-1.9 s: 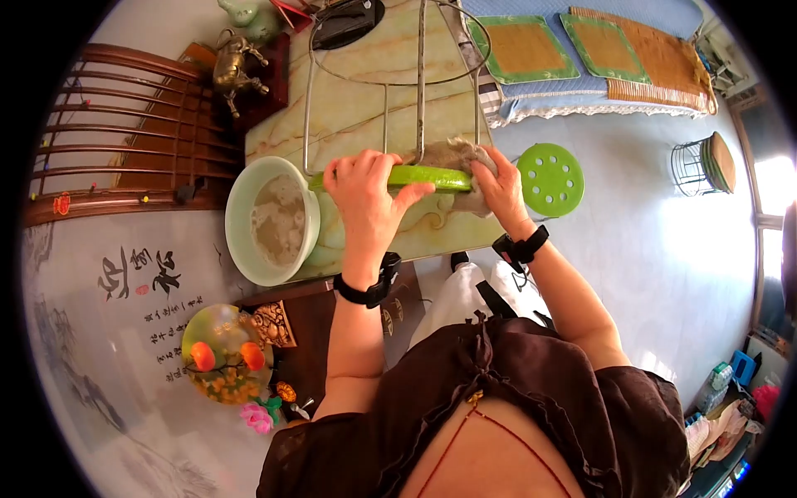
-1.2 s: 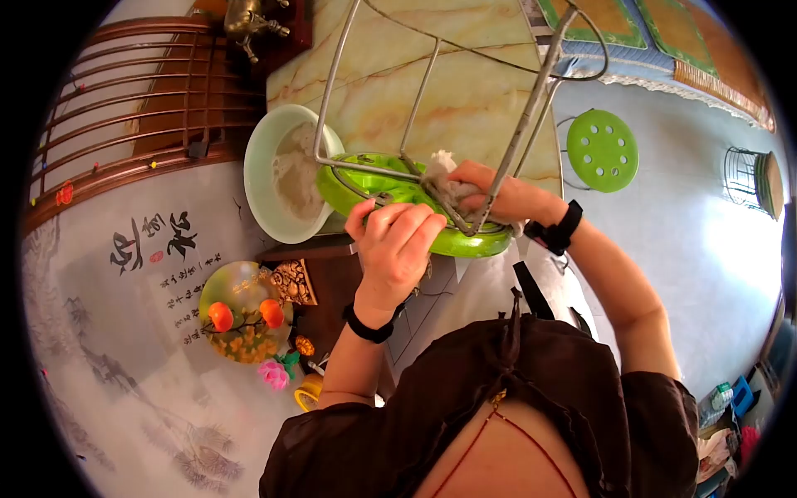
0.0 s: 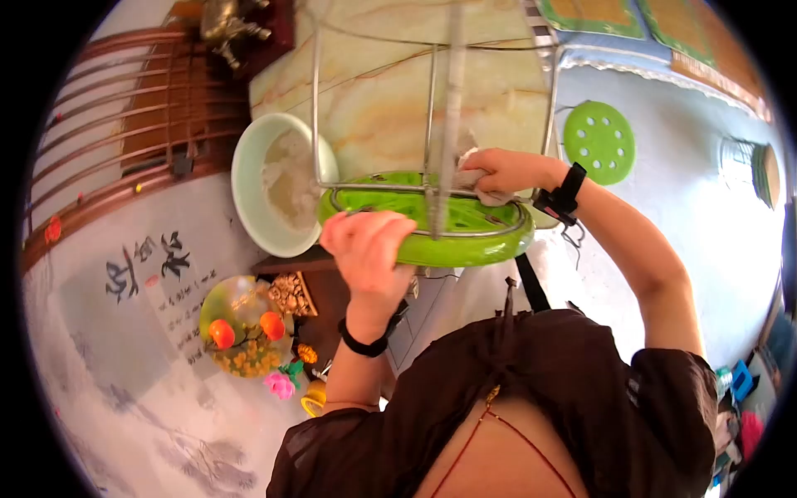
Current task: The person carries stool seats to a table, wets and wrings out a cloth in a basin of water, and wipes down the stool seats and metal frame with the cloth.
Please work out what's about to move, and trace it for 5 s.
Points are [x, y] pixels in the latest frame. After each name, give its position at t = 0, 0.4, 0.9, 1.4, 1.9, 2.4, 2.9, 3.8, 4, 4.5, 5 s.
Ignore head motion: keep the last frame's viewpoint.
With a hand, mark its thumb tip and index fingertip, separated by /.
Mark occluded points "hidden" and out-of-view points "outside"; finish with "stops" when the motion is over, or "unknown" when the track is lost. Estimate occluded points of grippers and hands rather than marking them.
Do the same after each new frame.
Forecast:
green stool with metal legs: [430, 219] [460, 203] [463, 189] [450, 176] [429, 143] [394, 12] [343, 3] [339, 10] stops
gray cloth with steel scourer: [476, 182] [554, 123] [566, 181] [554, 176] [572, 181] [604, 50] [575, 110] [622, 206] [633, 219] [642, 194] [628, 149]
left hand: [411, 232]/[405, 218] [402, 204]/[386, 185] [420, 215]/[397, 190] [383, 198]/[357, 177] [310, 155]/[299, 131] [234, 22]/[264, 8] [236, 42]/[263, 27] [616, 223]/[616, 175] [630, 225]/[628, 193] [642, 187]/[636, 172] [623, 150]/[621, 131]
right hand: [476, 184]/[462, 174] [574, 119]/[555, 91] [578, 200]/[569, 175] [545, 200]/[544, 170] [573, 169]/[562, 128] [620, 11]/[589, 0] [622, 86]/[588, 65] [638, 206]/[628, 178] [647, 219]/[638, 195] [654, 193]/[644, 174] [641, 160]/[638, 138]

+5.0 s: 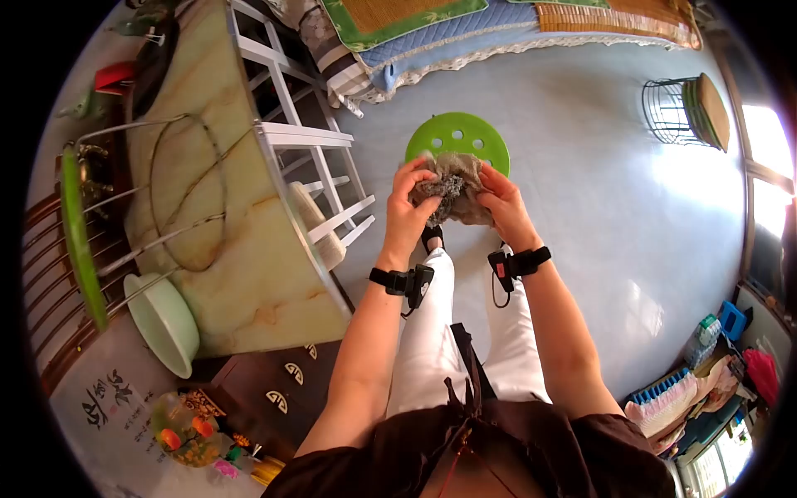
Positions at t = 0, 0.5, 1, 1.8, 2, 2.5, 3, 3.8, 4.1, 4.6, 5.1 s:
green stool with metal legs: [457, 149] [457, 149] [457, 159] [460, 158] [460, 159] [459, 159] [456, 160] [439, 139] [448, 152] [454, 169] [441, 154]
gray cloth with steel scourer: [451, 189] [444, 153] [504, 152] [461, 124] [504, 141] [416, 154] [451, 208] [396, 162] [419, 185] [428, 208] [406, 188]
left hand: [438, 196]/[430, 170] [458, 171]/[445, 142] [500, 159]/[507, 151] [459, 121]/[459, 109] [501, 133]/[504, 125] [412, 157]/[397, 152] [453, 207]/[446, 206] [395, 162]/[390, 156] [425, 188]/[412, 190] [436, 212]/[430, 205] [411, 188]/[404, 183]
right hand: [479, 194]/[472, 160] [503, 192]/[507, 180] [499, 186]/[500, 176] [498, 182]/[497, 175] [498, 179]/[495, 175] [496, 178]/[492, 182] [496, 179]/[492, 183] [485, 155]/[484, 149] [486, 177]/[484, 175] [503, 190]/[500, 188] [485, 171]/[485, 170]

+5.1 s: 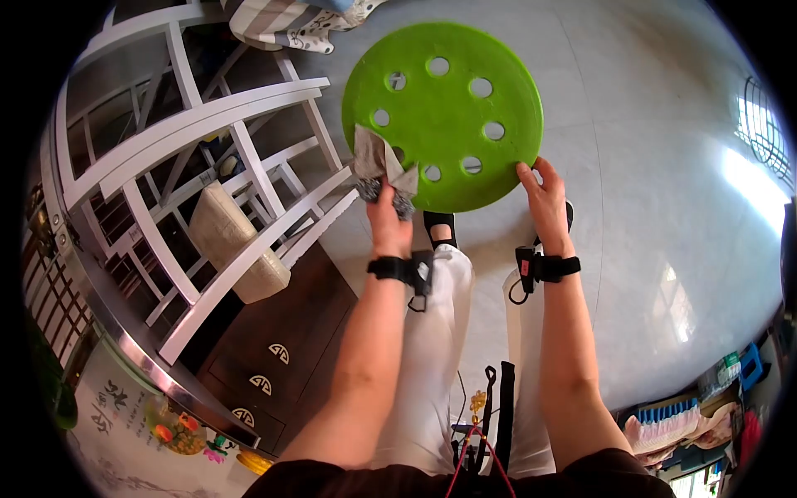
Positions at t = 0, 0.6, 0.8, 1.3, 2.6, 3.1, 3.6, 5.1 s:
green stool with metal legs: [442, 117] [443, 135] [442, 133] [442, 135] [484, 170] [470, 183] [467, 190] [493, 203]
gray cloth with steel scourer: [382, 172] [377, 141] [462, 66] [398, 71] [504, 193] [456, 203] [518, 193] [437, 198]
left hand: [389, 174]/[381, 162] [411, 142]/[372, 120] [503, 116]/[496, 73] [406, 87]/[382, 60] [487, 205]/[504, 186] [440, 216]/[445, 196] [515, 212]/[514, 196] [434, 215]/[435, 195]
right hand: [521, 161]/[523, 153] [507, 180]/[508, 177] [507, 181]/[510, 181] [506, 183]/[507, 179] [561, 173]/[556, 161] [527, 182]/[527, 179] [534, 179]/[524, 180] [551, 182]/[550, 177]

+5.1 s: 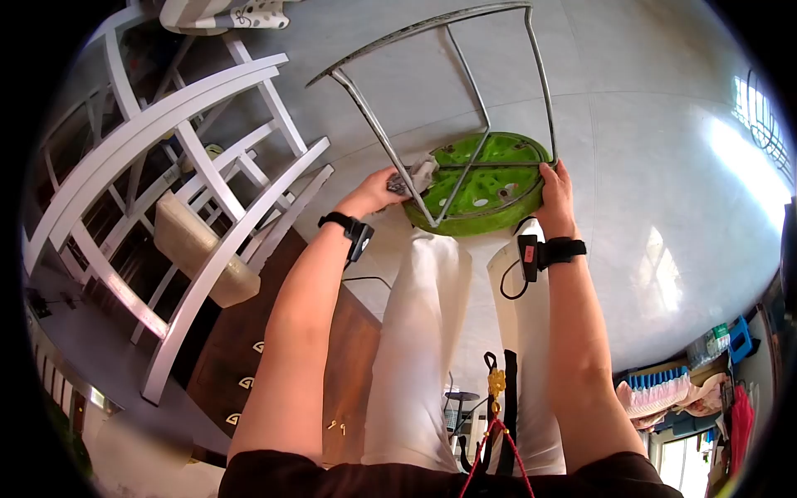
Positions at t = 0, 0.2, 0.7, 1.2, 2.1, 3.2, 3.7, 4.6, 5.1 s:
green stool with metal legs: [477, 182] [480, 185] [485, 185] [482, 187] [478, 184] [534, 93] [521, 93] [480, 170] [480, 170]
gray cloth with steel scourer: [413, 178] [433, 166] [476, 133] [512, 120] [433, 197] [418, 139] [378, 52] [390, 164] hidden
left hand: [411, 198]/[411, 174] [426, 165]/[422, 153] [481, 148]/[476, 136] [520, 129]/[520, 122] [435, 203]/[445, 188] [401, 96]/[429, 103] [404, 47]/[380, 33] [358, 148]/[369, 105] unknown
right hand: [543, 160]/[542, 152] [544, 162]/[543, 152] [542, 162]/[543, 149] [542, 163]/[541, 151] [543, 163]/[545, 151] [575, 97]/[588, 48] [576, 139]/[577, 97] [605, 267]/[594, 222] unknown

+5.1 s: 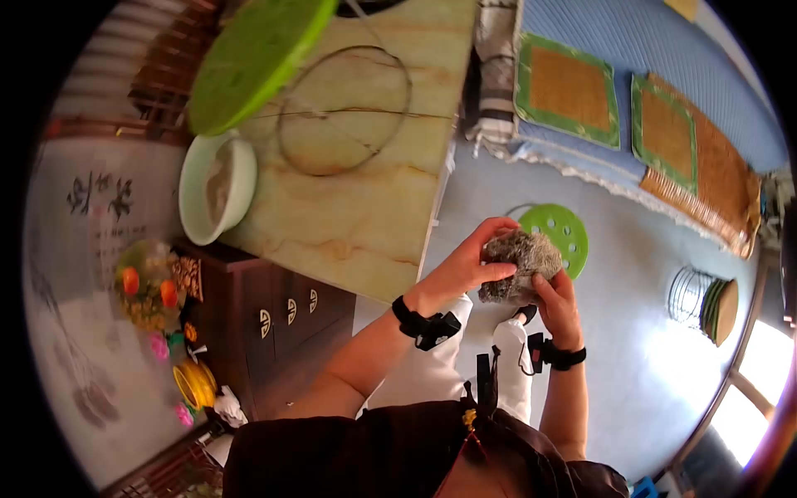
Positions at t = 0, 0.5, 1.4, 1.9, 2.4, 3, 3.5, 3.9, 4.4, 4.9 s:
green stool with metal legs: [261, 60] [261, 60] [261, 60] [261, 60] [261, 60] [233, 54] [208, 67] [209, 71] [198, 100] [199, 114]
gray cloth with steel scourer: [519, 265] [405, 286] [187, 233] [142, 93] [226, 72] [183, 78] [215, 94] [237, 78] [221, 134] [195, 131]
left hand: [515, 253]/[519, 224] [374, 289]/[370, 253] [151, 257]/[149, 211] [171, 101]/[144, 80] [209, 56]/[212, 59] [182, 97]/[181, 95] [245, 100]/[239, 67] [221, 84]/[215, 62] [228, 152]/[216, 123] [201, 141]/[195, 118]
right hand: [538, 270]/[529, 250] [429, 267]/[416, 255] [198, 178]/[202, 147] [272, 93]/[294, 70] [214, 89]/[224, 61] [245, 85]/[250, 62] [328, 38]/[354, 29] [297, 52]/[298, 75] [284, 103]/[284, 119] [280, 118]/[283, 134]

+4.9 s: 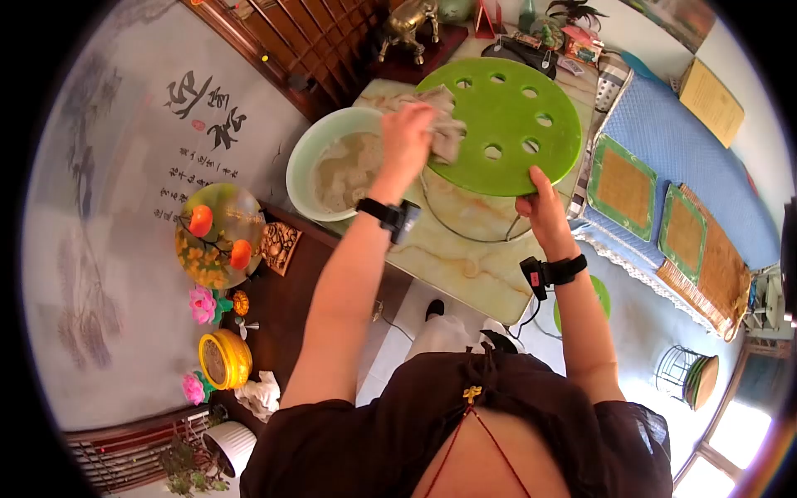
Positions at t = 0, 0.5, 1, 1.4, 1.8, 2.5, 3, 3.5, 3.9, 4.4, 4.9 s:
green stool with metal legs: [496, 127] [478, 126] [484, 124] stops
gray cloth with steel scourer: [430, 122] [455, 123] [470, 159] [446, 118] [473, 144] [471, 152] [477, 151] [456, 119] [477, 144] [479, 158] [444, 90]
left hand: [427, 133]/[440, 113] [439, 122]/[450, 103] [474, 175]/[492, 152] [451, 128]/[464, 108] [460, 144]/[470, 121] [457, 149]/[466, 129] [476, 170]/[492, 148] [445, 126]/[452, 103] [455, 139]/[466, 120] [476, 178]/[490, 153] [427, 93]/[430, 78]
right hand: [534, 166]/[520, 174] [543, 171]/[534, 170] [518, 140]/[522, 119] [515, 138]/[521, 117] [518, 142]/[521, 120] stops

